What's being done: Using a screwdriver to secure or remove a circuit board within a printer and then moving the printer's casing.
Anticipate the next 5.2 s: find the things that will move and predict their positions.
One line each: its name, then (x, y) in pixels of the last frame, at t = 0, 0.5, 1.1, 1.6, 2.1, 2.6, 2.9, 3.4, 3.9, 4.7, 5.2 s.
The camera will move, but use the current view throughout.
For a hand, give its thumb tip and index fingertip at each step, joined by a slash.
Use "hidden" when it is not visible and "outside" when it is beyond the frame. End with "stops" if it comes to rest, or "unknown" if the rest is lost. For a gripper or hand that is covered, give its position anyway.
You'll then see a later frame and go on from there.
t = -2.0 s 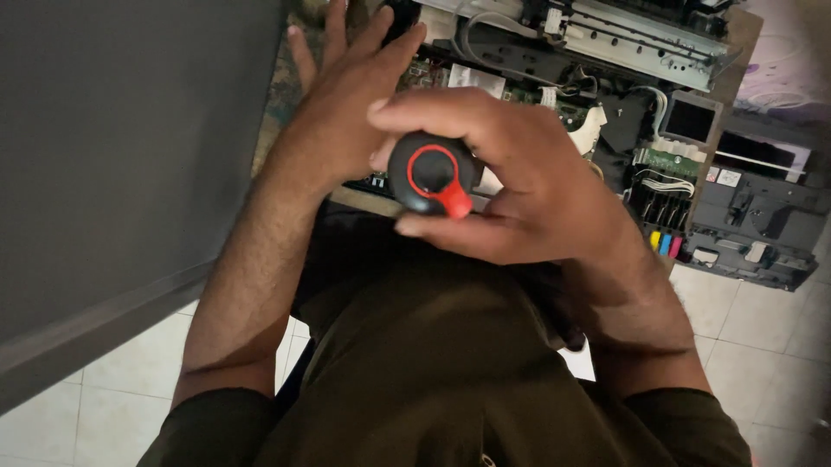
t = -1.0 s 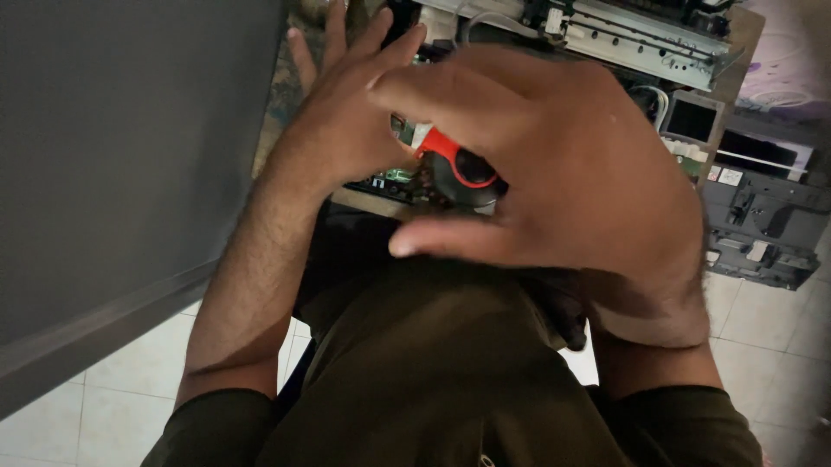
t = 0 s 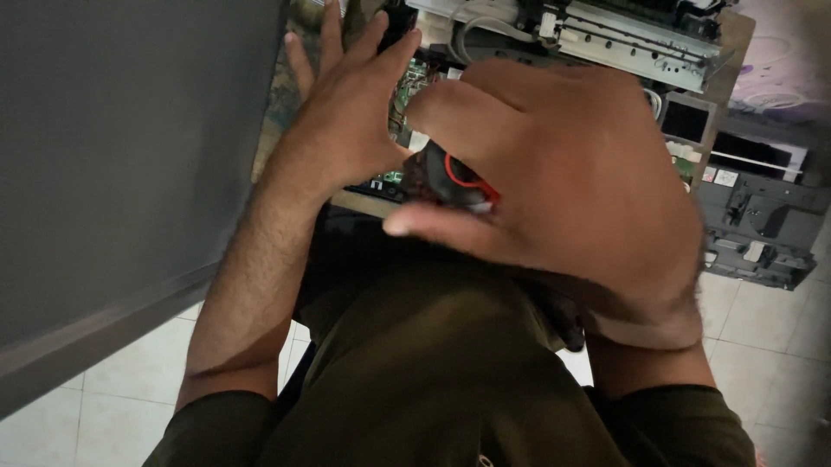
black and red multi-bit screwdriver: (452, 176) (423, 151) (721, 243) (739, 248) (784, 311) (750, 280) (811, 216) (762, 182) (787, 192) (774, 198) (811, 276)
small silver screw: hidden hidden hidden hidden (619, 110) (619, 110) (619, 110) (619, 110) (640, 105) (632, 113) (603, 152)
left hand: (408, 154)/(415, 28) (444, 141)/(413, 32) (407, 179)/(425, 31) (413, 183)/(431, 35) (611, 298)/(622, 271) (613, 234)/(616, 212) (540, 175)/(562, 142) (513, 165)/(530, 154) (513, 162)/(531, 150) (517, 171)/(534, 157) (607, 181)/(632, 121)
right hand: (381, 231)/(450, 154) (371, 224)/(392, 81) (758, 293)/(735, 193) (805, 291)/(779, 211) (742, 373)/(790, 262) (667, 281)/(695, 227) (737, 194)/(788, 166) (687, 158)/(734, 139) (709, 166)/(752, 145) (690, 171)/(746, 151) (706, 246)/(760, 211)

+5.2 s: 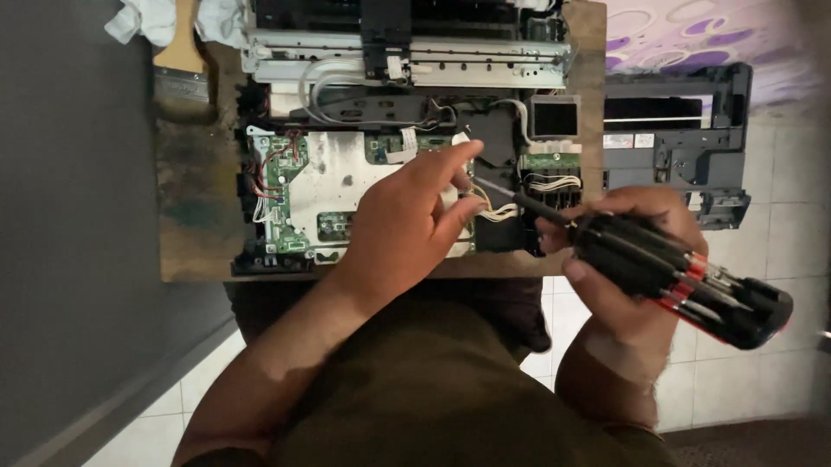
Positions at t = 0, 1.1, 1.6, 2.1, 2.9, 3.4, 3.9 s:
black and red multi-bit screwdriver: (656, 266) (620, 246) (628, 260) (634, 250) (419, 61) (322, 28) (300, 34)
small silver screw: (470, 178) (449, 201) (450, 215) (457, 219) (313, 145) (299, 137) hidden
left hand: (479, 205)/(479, 148) (457, 211)/(465, 180) (458, 223)/(472, 198) (465, 233)/(484, 202) (231, 154)/(215, 118) (257, 131)/(253, 101) (264, 127)/(276, 104)
right hand: (564, 257)/(604, 211) (557, 258)/(568, 208) (557, 275)/(567, 224) (577, 271)/(571, 216) (342, 122)/(335, 68) (270, 91)/(264, 54) (255, 91)/(253, 60)

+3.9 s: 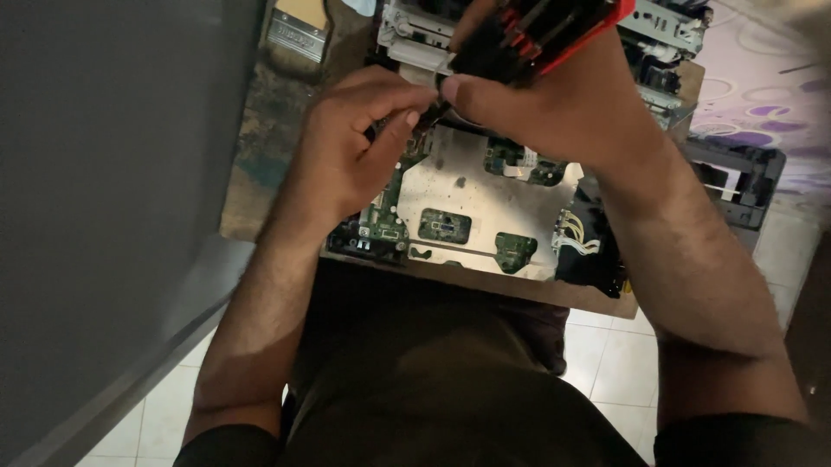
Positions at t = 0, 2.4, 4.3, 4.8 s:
black and red multi-bit screwdriver: (522, 36) (504, 44) (481, 15) (516, 26)
left hand: (413, 111)/(434, 91) (452, 119)/(466, 112) (447, 118)/(450, 115) (441, 126)/(432, 120)
right hand: (446, 79)/(457, 48) (485, 86)/outside (459, 82)/outside (449, 112)/outside

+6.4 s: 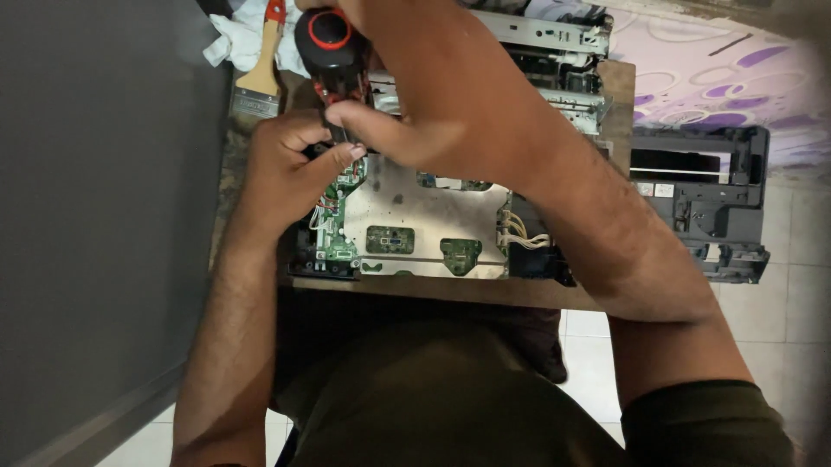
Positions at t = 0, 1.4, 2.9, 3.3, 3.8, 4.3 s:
black and red multi-bit screwdriver: (334, 62) (691, 219) (680, 282) (663, 283) (656, 281) (651, 277)
left hand: (364, 146)/(346, 164) (455, 228)/(460, 206) (503, 225)/(504, 205) (492, 224)/(488, 212) (491, 225)/(486, 214) (487, 224)/(482, 219)
right hand: (341, 108)/(323, 10) (658, 220)/(670, 188) (651, 306)/(656, 244) (629, 300)/(636, 245) (623, 297)/(629, 243) (616, 294)/(622, 243)

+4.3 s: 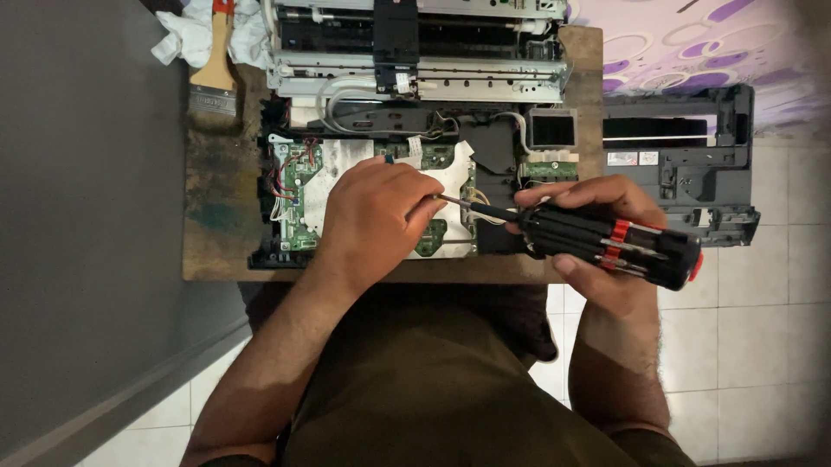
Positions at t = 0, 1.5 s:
black and red multi-bit screwdriver: (593, 237) (227, 59)
left hand: (444, 201)/(438, 196) (264, 141)/(230, 182)
right hand: (560, 258)/(566, 206) (201, 93)/(239, 69)

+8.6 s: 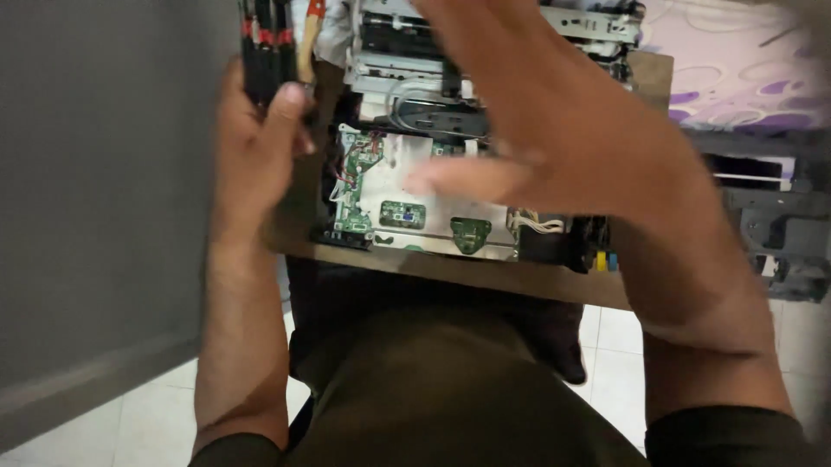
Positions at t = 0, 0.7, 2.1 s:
black and red multi-bit screwdriver: (270, 58) (302, 88) (296, 73)
left hand: (300, 89)/(293, 74) (311, 117)/(274, 96) (322, 152)/(330, 129)
right hand: (429, 193)/outside (686, 227)/(694, 166) (677, 214)/(648, 165)

